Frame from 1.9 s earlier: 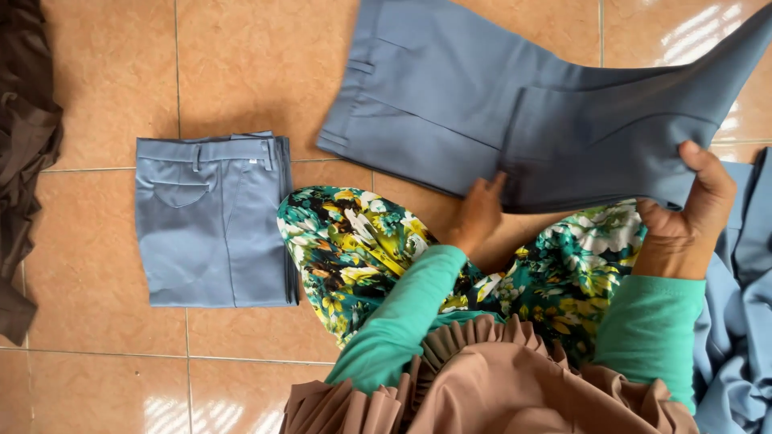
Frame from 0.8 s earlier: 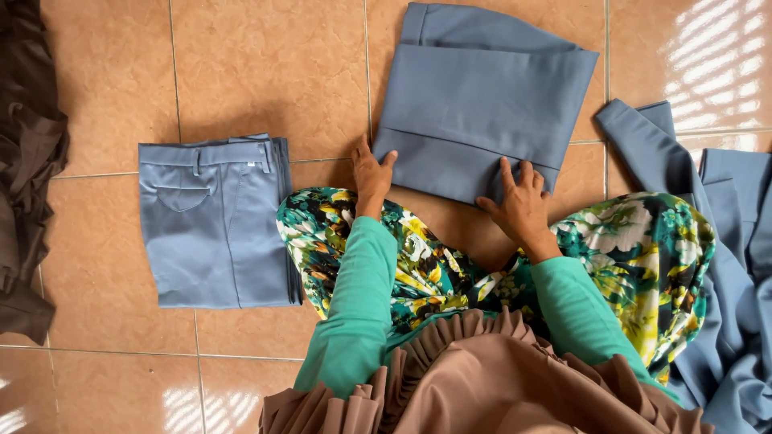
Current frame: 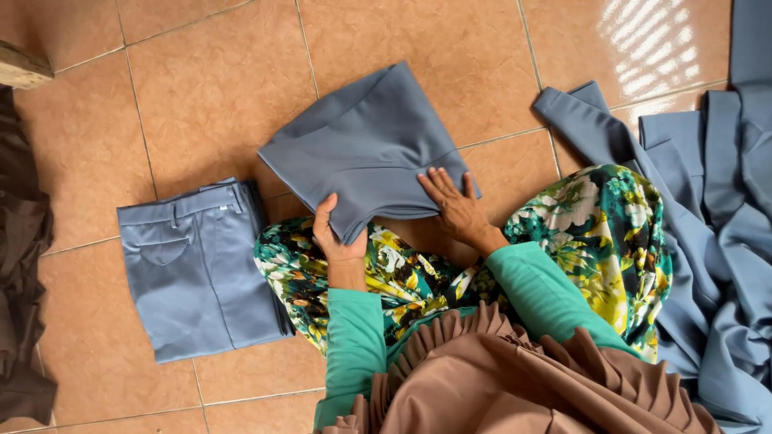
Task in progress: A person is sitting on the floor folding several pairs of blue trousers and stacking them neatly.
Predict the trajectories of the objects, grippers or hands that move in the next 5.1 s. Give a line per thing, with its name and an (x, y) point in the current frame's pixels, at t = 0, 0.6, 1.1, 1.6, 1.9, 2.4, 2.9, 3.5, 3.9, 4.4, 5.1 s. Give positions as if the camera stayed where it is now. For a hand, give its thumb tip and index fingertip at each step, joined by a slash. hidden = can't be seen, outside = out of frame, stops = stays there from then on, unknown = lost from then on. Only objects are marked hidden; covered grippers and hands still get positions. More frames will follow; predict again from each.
blue trousers: (368, 147) (417, 117) (419, 116) (419, 146) (417, 154) (173, 223) (201, 268) (184, 275) stops
left hand: (330, 192)/(327, 177) (410, 190)/(422, 219) (374, 171)/(342, 184) (405, 202)/(384, 197) (387, 204)/(381, 195) (187, 301)/(181, 298) (223, 332)/(214, 335) (223, 263)/(178, 268) (236, 226)/(195, 228) (290, 181)/(247, 171) (425, 147)/(395, 118)
right hand: (439, 219)/(420, 176) (448, 187)/(451, 174) (455, 194)/(450, 187) (482, 139)/(480, 140) (504, 119)/(520, 122) (226, 114)/(221, 86) (255, 204)/(262, 182) (241, 217)/(202, 194) (249, 211)/(217, 185) (305, 175)/(293, 141) (432, 144)/(442, 110)

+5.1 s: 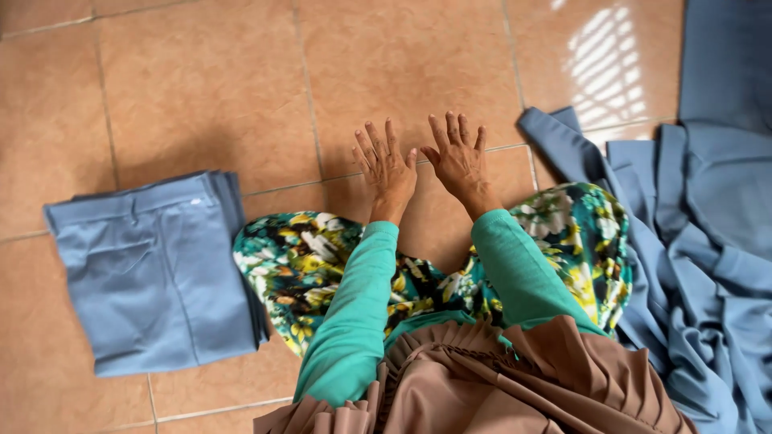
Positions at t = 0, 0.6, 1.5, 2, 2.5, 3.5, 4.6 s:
blue trousers: hidden hidden outside (768, 231) (749, 221) (677, 164) (485, 116)
left hand: (415, 151)/(387, 121) (564, 167)/(560, 125) (694, 229)/(692, 209) (544, 128)/(552, 105) (552, 106)/(556, 95) (506, 79)/(491, 88) (262, 118)/(249, 139)
right hand: (421, 149)/(432, 117) (582, 154)/(611, 132) (746, 242)/(746, 239) (571, 166)/(575, 154) (705, 113)/(697, 100) (603, 108)/(587, 109) (479, 173)/(476, 175)

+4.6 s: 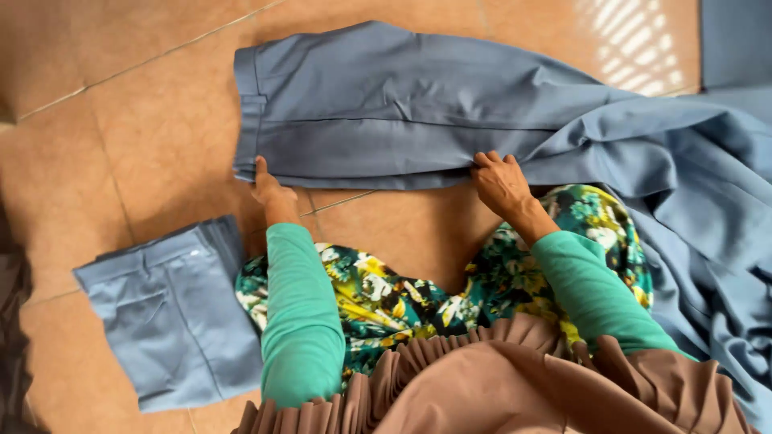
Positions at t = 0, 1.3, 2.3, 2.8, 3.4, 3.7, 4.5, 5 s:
blue trousers: (482, 115) (382, 142) (342, 141) (342, 148) (342, 149) (344, 149) (400, 149) (383, 143)
left hand: (256, 153)/(250, 173) (380, 163)/(402, 169) (274, 191)/(288, 191) (356, 206)/(359, 196) (348, 200)/(346, 198) (360, 214)/(357, 210) (457, 183)/(450, 164) (467, 167)/(471, 154)
right hand: (483, 177)/(480, 179) (440, 198)/(424, 190) (517, 196)/(504, 184) (504, 164)/(521, 152) (511, 171)/(525, 168) (499, 173)/(528, 166) (623, 120)/(623, 85) (520, 85)/(538, 75)

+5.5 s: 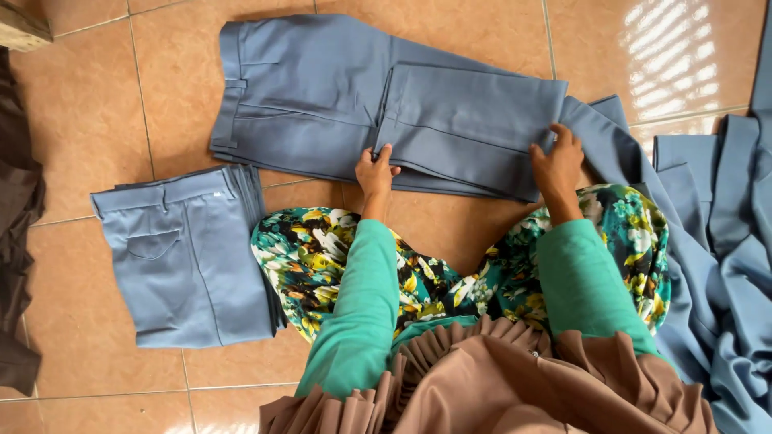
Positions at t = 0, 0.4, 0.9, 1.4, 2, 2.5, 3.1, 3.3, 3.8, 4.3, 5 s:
blue trousers: (392, 115) (389, 113) (474, 117) (437, 122) (430, 122) (422, 132) (424, 111) (431, 116) (433, 116) (431, 117) (393, 162)
left hand: (389, 146)/(379, 145) (387, 163)/(379, 140) (519, 190)/(516, 170) (351, 131)/(354, 149) (371, 170)/(340, 163) (374, 171)/(376, 176) (433, 82)/(422, 52) (391, 148)/(373, 130) (355, 158)/(351, 155) (438, 189)/(435, 207) (364, 194)/(362, 189)
right hand: (532, 147)/(554, 128) (526, 146)/(540, 130) (583, 89)/(593, 53) (386, 154)/(396, 115) (438, 220)/(445, 170) (460, 211)/(457, 160) (473, 168)/(471, 172) (479, 168)/(490, 158) (505, 160)/(511, 154) (487, 169)/(494, 166) (474, 114)/(473, 109)

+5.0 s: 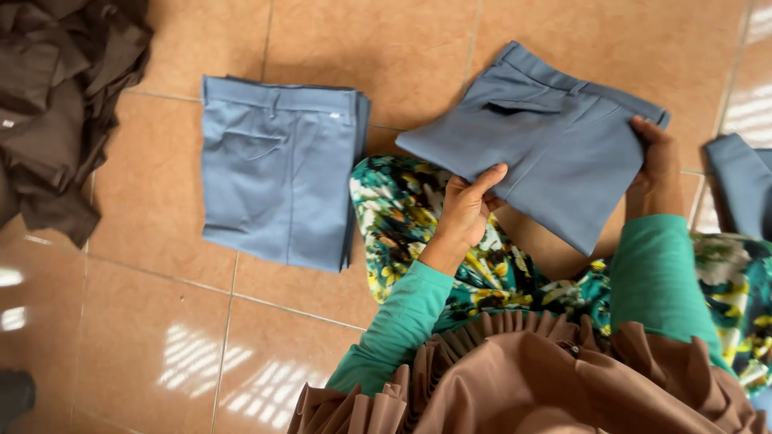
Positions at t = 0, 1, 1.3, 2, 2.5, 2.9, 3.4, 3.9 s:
blue trousers: (549, 145) (246, 169) (250, 169) (504, 167) stops
left hand: (503, 168)/(498, 163) (286, 241)/(266, 244) (283, 241)/(258, 251) (344, 146)/(305, 133) (459, 120)/(431, 93) (555, 132)/(536, 95) outside outside
right hand: (630, 123)/(629, 118) (342, 119)/(356, 86) (347, 124)/(359, 87) (352, 130)/(359, 86) (475, 123)/(501, 86) (565, 128)/(600, 99) outside outside

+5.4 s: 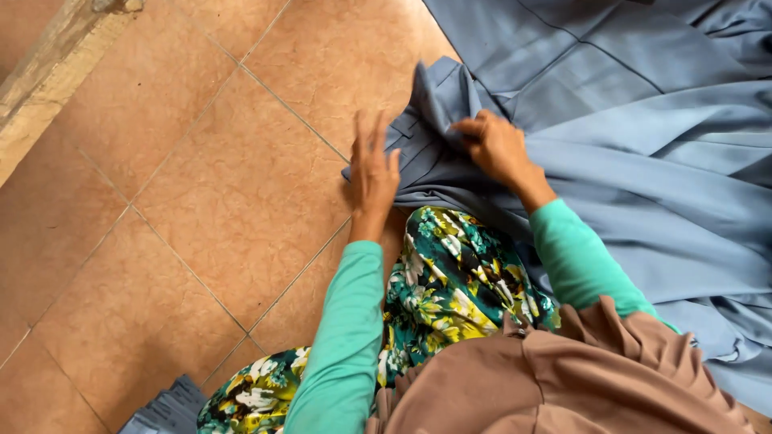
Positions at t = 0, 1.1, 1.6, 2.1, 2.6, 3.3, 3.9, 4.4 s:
blue trousers: (591, 163) (549, 179) (484, 192) (344, 177) (284, 222) (260, 260) (236, 291) (244, 289)
left hand: (396, 151)/(385, 112) (388, 174)/(405, 139) (317, 148)/(316, 137) (184, 186)/(175, 178) (211, 351)/(209, 345) (247, 279)/(276, 272) (135, 380)/(159, 357) (236, 315)/(269, 306)
right hand: (466, 143)/(451, 127) (441, 170)/(431, 169) (512, 202)/(513, 166) (422, 91)/(444, 77) (352, 239)/(350, 235) (335, 261)/(342, 263) (351, 272)/(349, 271) (336, 292)/(341, 294)

